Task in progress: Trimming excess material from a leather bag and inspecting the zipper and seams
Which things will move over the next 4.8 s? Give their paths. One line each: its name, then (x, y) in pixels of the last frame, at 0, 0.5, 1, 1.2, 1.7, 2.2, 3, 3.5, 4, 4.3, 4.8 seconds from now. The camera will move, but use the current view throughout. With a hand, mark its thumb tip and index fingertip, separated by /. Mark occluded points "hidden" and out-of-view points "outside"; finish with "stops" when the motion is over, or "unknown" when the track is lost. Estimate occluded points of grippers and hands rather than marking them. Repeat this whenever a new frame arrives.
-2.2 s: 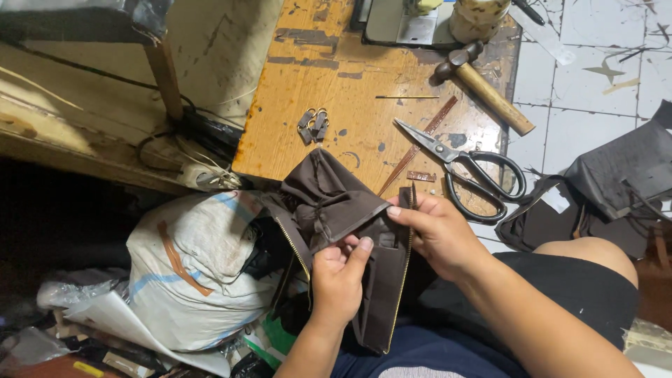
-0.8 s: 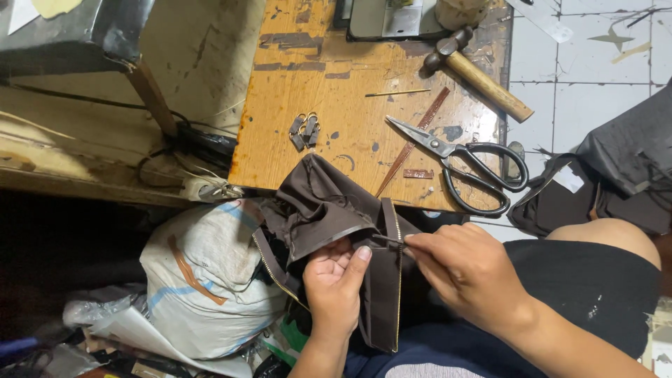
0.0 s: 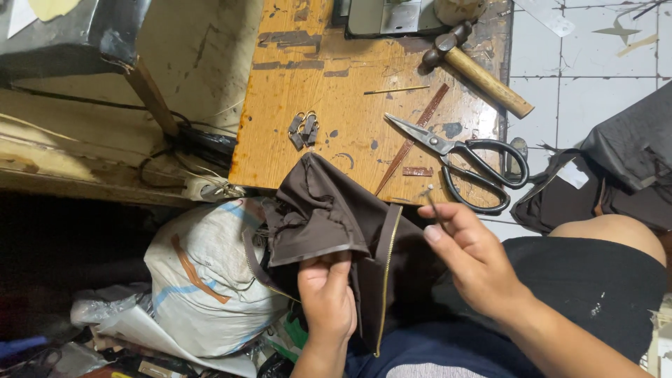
brown zippered leather bag: (341, 233) (350, 236) (348, 237) (347, 238) (339, 248) (334, 251) (332, 256) (329, 264) (334, 263) (333, 271) (333, 271)
small thin metal cutting tool: (436, 213) (369, 297) (363, 303) (378, 298) hidden hidden hidden hidden hidden hidden hidden
left hand: (349, 250)/(331, 227) (328, 269)/(332, 238) (316, 284)/(335, 237) (314, 282)/(326, 239) (311, 275)/(318, 258) (301, 277)/(301, 249) (297, 287)/(293, 255) (285, 282)/(323, 253) (294, 287)/(300, 250) (300, 271)/(302, 250) (311, 272)/(315, 249)
right hand: (433, 233)/(426, 213) (362, 310)/(356, 277) (363, 311)/(355, 285) (366, 310)/(371, 293) (371, 254)/(356, 226) (326, 267)/(335, 258) (316, 287)/(306, 263) (305, 285)/(305, 271) (323, 265)/(320, 256) (331, 261)/(331, 252) (338, 259)/(338, 249)

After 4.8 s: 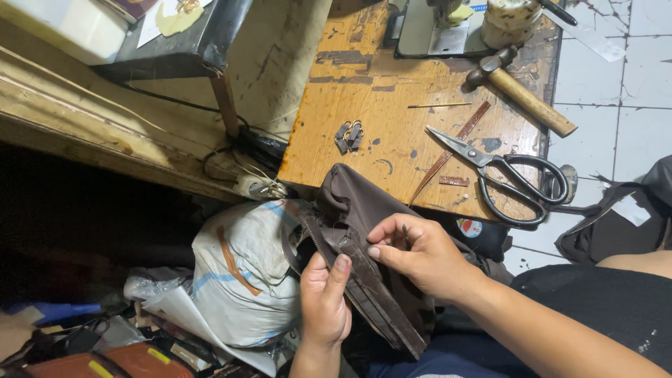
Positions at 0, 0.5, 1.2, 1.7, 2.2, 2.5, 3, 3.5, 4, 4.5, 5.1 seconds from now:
brown zippered leather bag: (365, 260) (366, 258) (368, 254) (368, 256) (349, 262) (339, 348) (372, 315) (389, 285) (395, 263) stops
small thin metal cutting tool: hidden (389, 241) (381, 250) (381, 247) (393, 319) (423, 324) (368, 246) (411, 237) (448, 230) (442, 238) hidden
left hand: (346, 257)/(351, 239) (347, 256)/(352, 239) (351, 258)/(355, 250) (349, 260)/(353, 254) (272, 309)/(271, 283) outside/(246, 353) (361, 355)/(354, 335) (384, 328)/(378, 303) (360, 273)/(363, 303) (372, 284)/(369, 277) (364, 282)/(375, 277)
right hand: (370, 251)/(371, 243) (404, 252)/(389, 241) (398, 256)/(390, 247) (396, 253)/(390, 245) (393, 324)/(376, 300) (422, 349)/(396, 324) (401, 244)/(363, 247) (398, 285)/(401, 288) (412, 242)/(414, 247) (408, 248)/(414, 254) (393, 257)/(397, 257)

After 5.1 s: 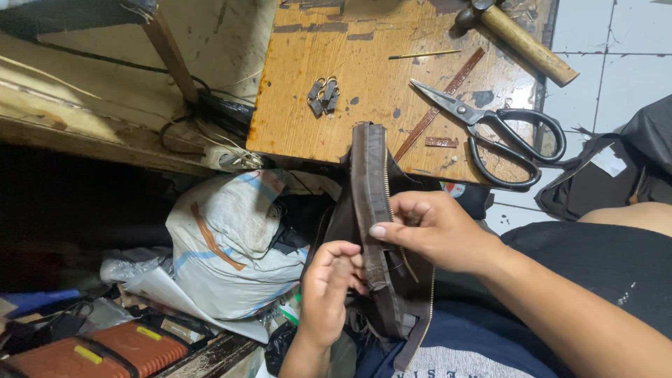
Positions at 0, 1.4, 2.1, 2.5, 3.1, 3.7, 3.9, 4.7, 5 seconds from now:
brown zippered leather bag: (376, 236) (390, 245) (386, 239) (383, 239) stops
left hand: (345, 259)/(357, 252) (360, 279)/(365, 257) (385, 297)/(377, 260) (385, 300)/(376, 264) (385, 302)/(376, 265) (386, 301)/(376, 267) (387, 300)/(377, 267) (384, 301)/(374, 264) (371, 288)/(373, 260)
right hand: (375, 231)/(379, 231) (435, 290)/(429, 286) (420, 290)/(416, 284) (414, 290)/(413, 288) (407, 290)/(406, 288) (402, 290)/(405, 288) (399, 290)/(403, 287) stops

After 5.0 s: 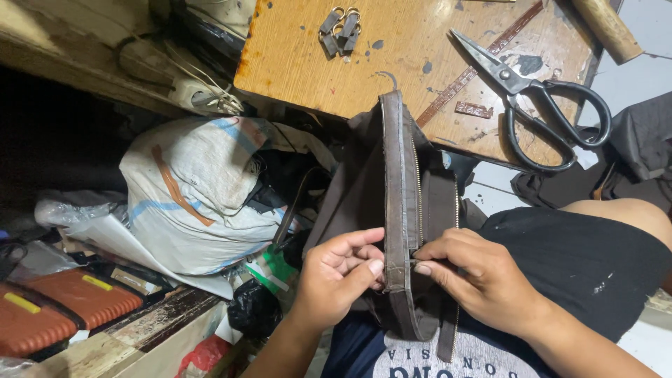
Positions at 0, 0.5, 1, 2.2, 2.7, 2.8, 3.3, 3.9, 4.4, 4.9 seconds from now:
left hand: (379, 264)/(381, 233) (383, 266)/(372, 248) (385, 265)/(374, 248) (383, 266)/(400, 257) (402, 275)/(403, 246) stops

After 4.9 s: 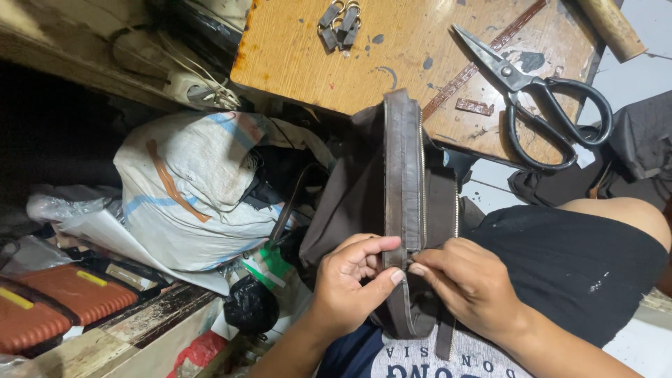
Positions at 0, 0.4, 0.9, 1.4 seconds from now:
small thin metal cutting tool: (411, 259) (420, 256) (432, 250) (418, 245)
left hand: (400, 272)/(398, 242) (401, 272)/(384, 219) (385, 262)/(381, 245) (374, 267)/(365, 259)
right hand: (415, 271)/(417, 262) (430, 270)/(432, 258) (412, 259)/(409, 258) (412, 253)/(413, 248)

